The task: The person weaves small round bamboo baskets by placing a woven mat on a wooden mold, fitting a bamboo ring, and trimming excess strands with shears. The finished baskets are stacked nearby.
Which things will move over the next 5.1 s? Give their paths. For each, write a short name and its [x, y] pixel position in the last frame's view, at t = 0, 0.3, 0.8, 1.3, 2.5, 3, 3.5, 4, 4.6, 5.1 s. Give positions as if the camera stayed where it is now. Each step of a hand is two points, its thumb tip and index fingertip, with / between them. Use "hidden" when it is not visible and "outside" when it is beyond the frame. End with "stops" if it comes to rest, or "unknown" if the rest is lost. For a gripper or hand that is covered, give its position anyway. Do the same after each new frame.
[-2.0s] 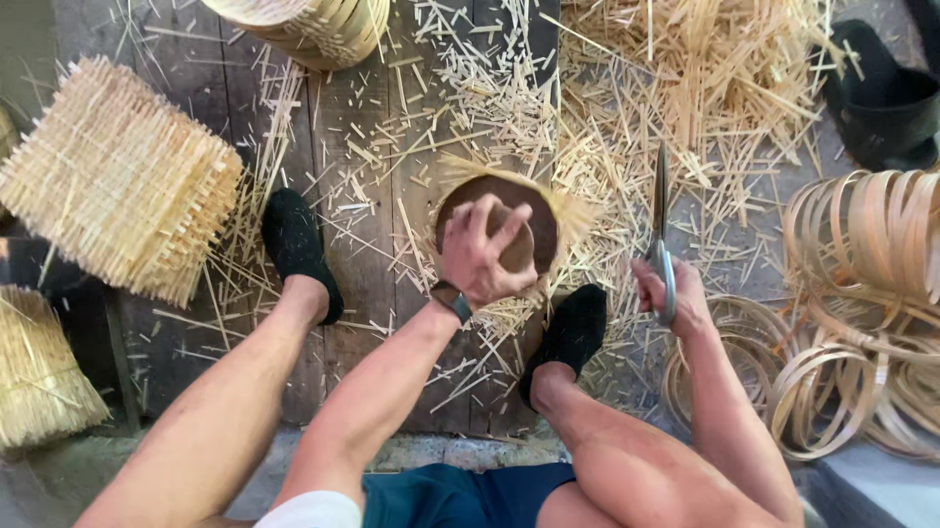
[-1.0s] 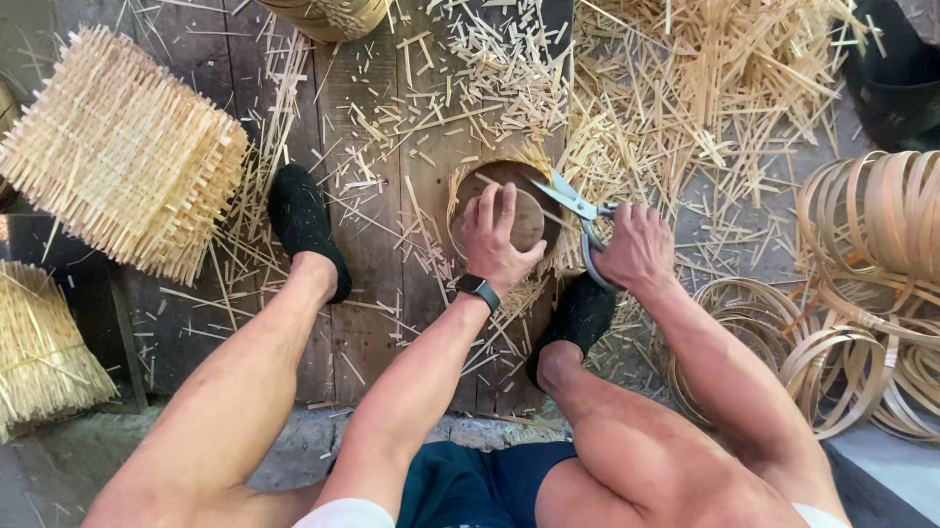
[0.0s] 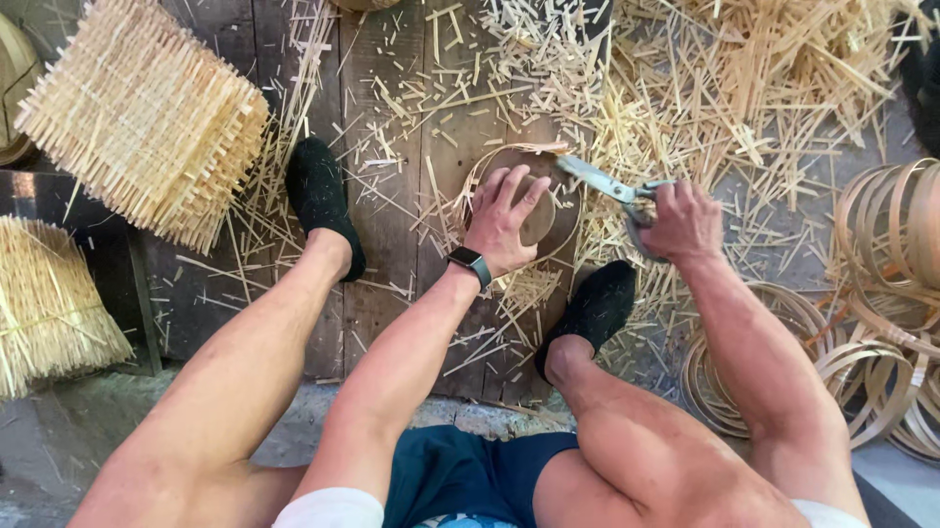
large metal shears: [620, 192] [621, 191] [625, 186] [608, 181] [612, 184] [627, 185] [740, 149] stops
left hand: [532, 244]/[549, 180] [538, 249]/[537, 180] [543, 234]/[510, 160] [549, 235]/[520, 162] [534, 261]/[568, 189] [537, 261]/[560, 188] [543, 157]/[530, 143] [553, 165]/[538, 155] [472, 195]/[460, 188] [506, 231]/[507, 228]
right hand: [629, 210]/[657, 195] [636, 204]/[657, 204] [627, 209]/[660, 189] [627, 203]/[657, 186] [625, 202]/[656, 180] [632, 201]/[650, 186] [632, 205]/[635, 199] [574, 210]/[577, 216] [571, 233]/[573, 234] [561, 235]/[559, 237]

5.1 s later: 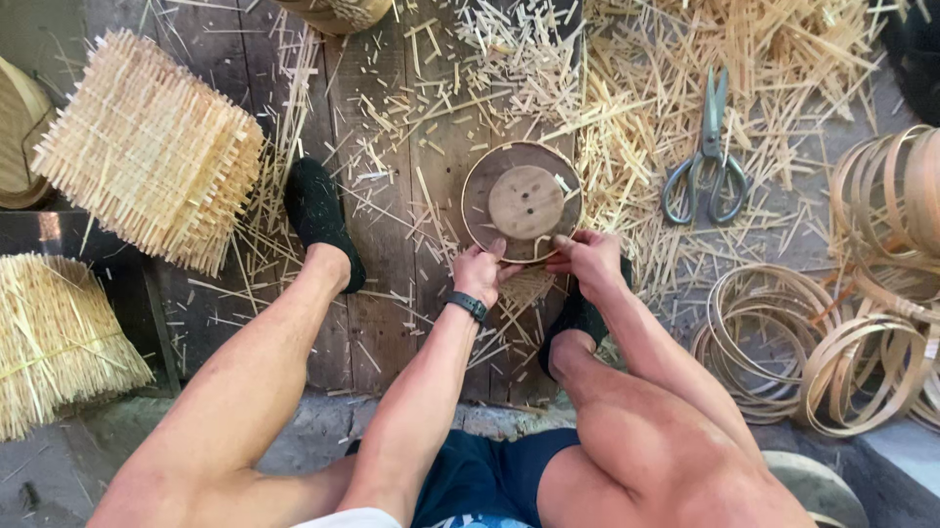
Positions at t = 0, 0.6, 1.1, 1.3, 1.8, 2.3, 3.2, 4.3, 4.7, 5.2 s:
round wooden mold: [523, 202] [556, 210] [703, 204] [686, 207] [675, 213] [669, 214] [494, 187] [483, 199] [483, 199] hidden
small round bamboo basket: [521, 202] [539, 194] [492, 198] [482, 193] outside outside outside stops
woven bamboo mat: [144, 147] [144, 147] [144, 147] [144, 147] [144, 147] [144, 147] [144, 147] [129, 145] [268, 79] [502, 193]
left hand: [501, 241]/[503, 239] [509, 205]/[508, 182] [489, 187]/[472, 167] [525, 238]/[525, 209] outside outside [392, 148]/[381, 145] [222, 185]/[211, 167] [349, 202]/[347, 180] [456, 201]/[441, 184]
right hand: [555, 241]/[554, 243] [547, 227]/[573, 184] [675, 212]/[730, 178] [663, 211]/[715, 178] [656, 220]/[709, 184] [651, 220]/[704, 184] [573, 185]/[565, 199] [594, 213]/[584, 217] [622, 185]/[590, 190] [570, 204]/[580, 198]

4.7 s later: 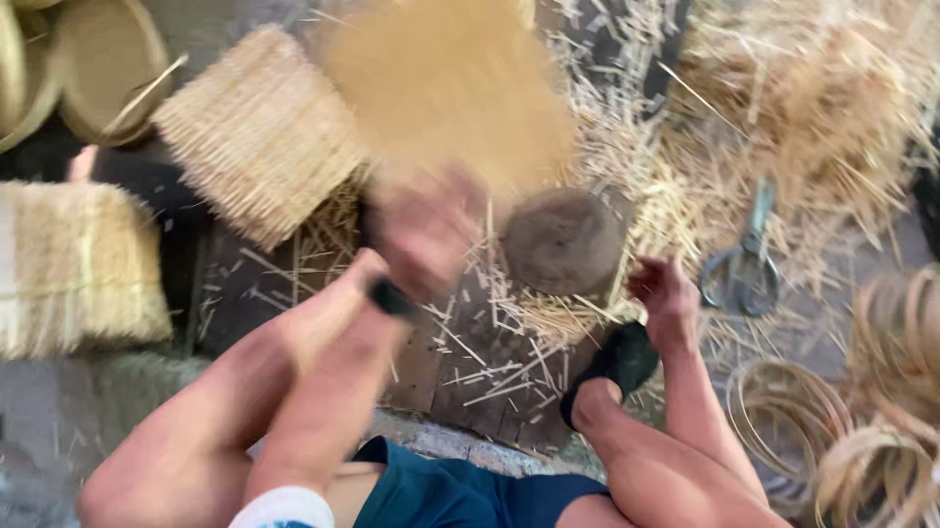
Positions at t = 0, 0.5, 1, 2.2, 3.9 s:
woven bamboo mat: [448, 95] [563, 245] [545, 219] [593, 270] [593, 270]
bundle of bamboo rings: [899, 330] [899, 330] [899, 330] outside outside
left hand: [447, 214]/[453, 195] [519, 242]/[508, 225] [485, 207]/[482, 190] [519, 147]/[517, 134] outside
right hand: [679, 265]/[646, 263] [622, 272]/[631, 269] [752, 278]/[764, 277] outside outside

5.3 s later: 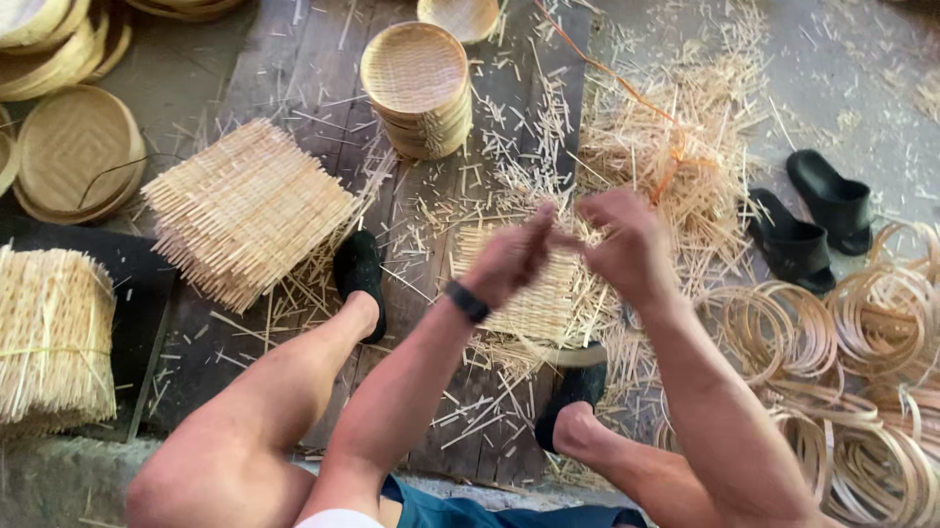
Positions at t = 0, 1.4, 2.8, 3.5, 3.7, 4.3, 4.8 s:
woven bamboo mat: [517, 286] [517, 286] [517, 286] [527, 253] [532, 254] [515, 274] [522, 264]
thin bamboo ring: [555, 301] [539, 255] [512, 272] [519, 265] [524, 264] [512, 287] [513, 271]
left hand: [523, 198]/[549, 238] [479, 212]/[479, 236] [467, 259]/[460, 256] [521, 227]/[522, 216] [519, 232]/[520, 218] [510, 236]/[516, 241] [526, 259]/[514, 240]
right hand: [573, 225]/[583, 211] [617, 226]/[610, 259] [558, 268]/[565, 264] [500, 328]/[504, 258] [485, 315]/[490, 267] [532, 247]/[533, 256] [655, 239]/[655, 238]

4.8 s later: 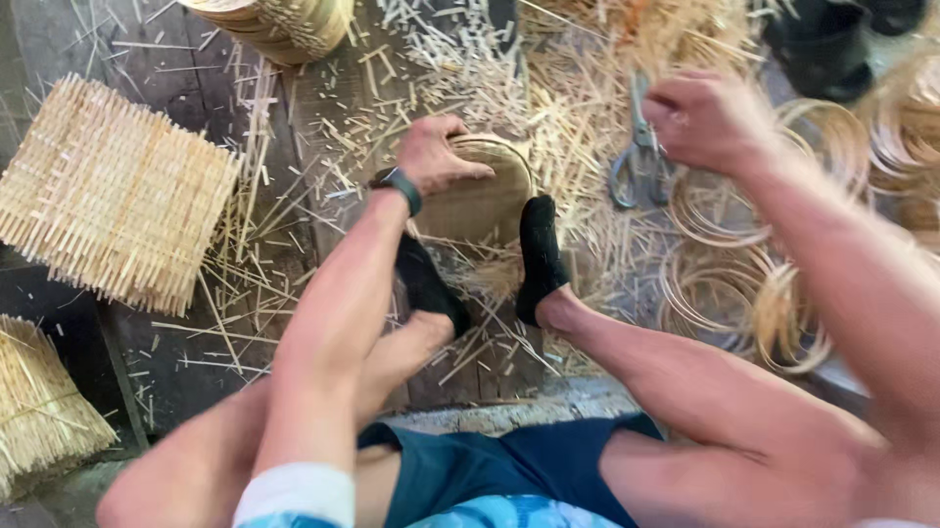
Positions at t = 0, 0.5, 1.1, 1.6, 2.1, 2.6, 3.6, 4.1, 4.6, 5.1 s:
large metal shears: [642, 144] [625, 144] [606, 190] [554, 175] [548, 160] [543, 173] [546, 174] [531, 169] [528, 173] [540, 176]
round wooden mold: hidden [458, 202] [477, 190] [471, 197] [475, 200] [480, 201] [471, 210] stops
woven bamboo mat: [470, 191] [461, 198] [475, 183] [470, 192] [474, 195] [479, 197] [472, 207] stops
left hand: [483, 171]/[463, 149] [479, 239]/[451, 205] [494, 227]/[509, 162] [503, 219]/[461, 156] [490, 233]/[487, 158] [513, 227]/[475, 162] [503, 234]/[463, 165] [498, 236]/[476, 169] [475, 260]/[494, 190] [498, 241]/[468, 176]
right hand: [646, 110]/[649, 104] [606, 193]/[643, 165] [594, 213]/[623, 201] [578, 181]/[589, 174] [569, 181]/[595, 152] [575, 187]/[588, 172] [558, 192]/[581, 161] [560, 188]/[578, 161] [560, 182]/[574, 172] [558, 183]/[578, 176]

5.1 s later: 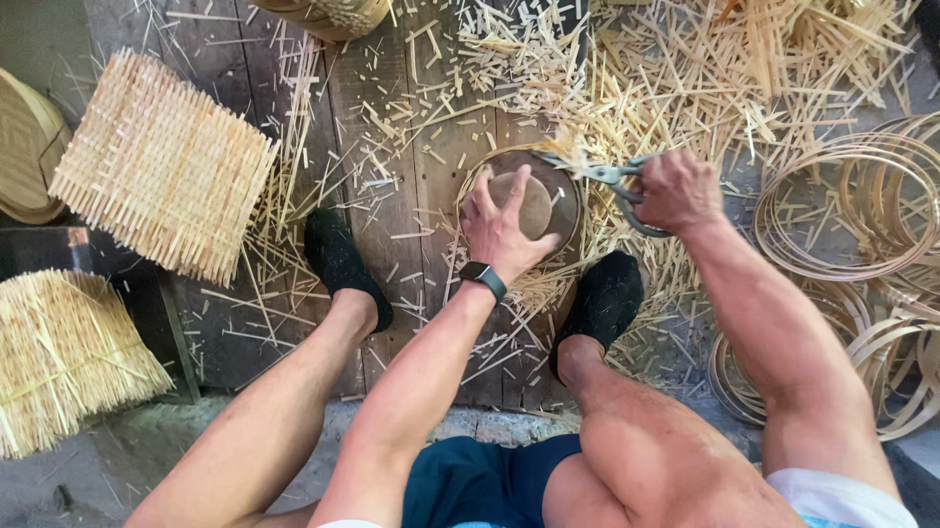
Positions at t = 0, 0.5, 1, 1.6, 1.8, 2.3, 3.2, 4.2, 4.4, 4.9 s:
large metal shears: [607, 175] [632, 162] [698, 126] stops
round wooden mold: [521, 207] [523, 211] [526, 215] [526, 215] [526, 213] [536, 193] [564, 207] [690, 199] stops
woven bamboo mat: [521, 207] [523, 210] [525, 215] [524, 212] [526, 213] [537, 198] [550, 184] [544, 198] stops
left hand: [548, 243]/[523, 171] [538, 248]/[551, 186] [551, 165]/[540, 147] [484, 151]/[478, 155] [482, 195]/[476, 185] [497, 237]/[502, 237] [532, 218]/[523, 176] [524, 273]/[541, 244] [524, 279]/[546, 255] [523, 274]/[543, 252]
right hand: [628, 181]/[653, 174] [642, 189]/[675, 178] [588, 218]/[592, 216] [579, 222]/[588, 220] [575, 226]/[581, 229] [573, 237]/[570, 235] [555, 227]/[593, 182] [640, 188]/[647, 170] [609, 212]/[596, 209] [622, 204]/[610, 201]

